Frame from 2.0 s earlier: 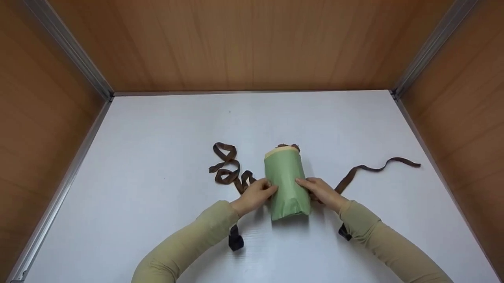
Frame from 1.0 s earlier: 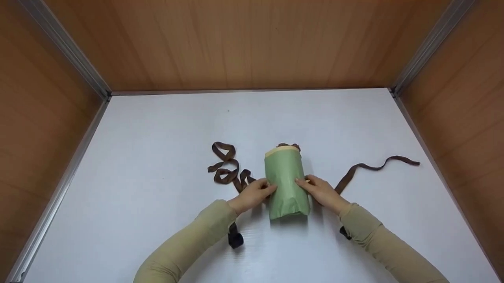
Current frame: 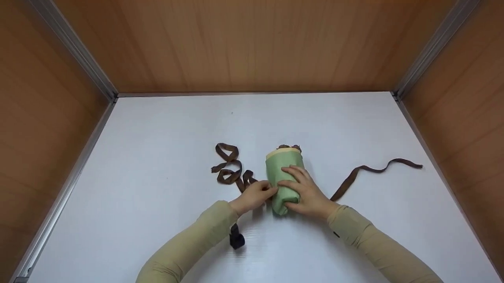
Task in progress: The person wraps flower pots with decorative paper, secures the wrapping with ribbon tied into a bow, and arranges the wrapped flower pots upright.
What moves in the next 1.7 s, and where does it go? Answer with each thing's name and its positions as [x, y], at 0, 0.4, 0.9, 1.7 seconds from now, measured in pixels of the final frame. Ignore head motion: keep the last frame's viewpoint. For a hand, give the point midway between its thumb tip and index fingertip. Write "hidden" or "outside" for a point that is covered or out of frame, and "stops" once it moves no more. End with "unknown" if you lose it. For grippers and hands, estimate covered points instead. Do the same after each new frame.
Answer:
long brown ribbon: [240, 181] [257, 193] [251, 191] [241, 183]
left hand: [271, 192] [253, 179] [241, 177] [209, 176]

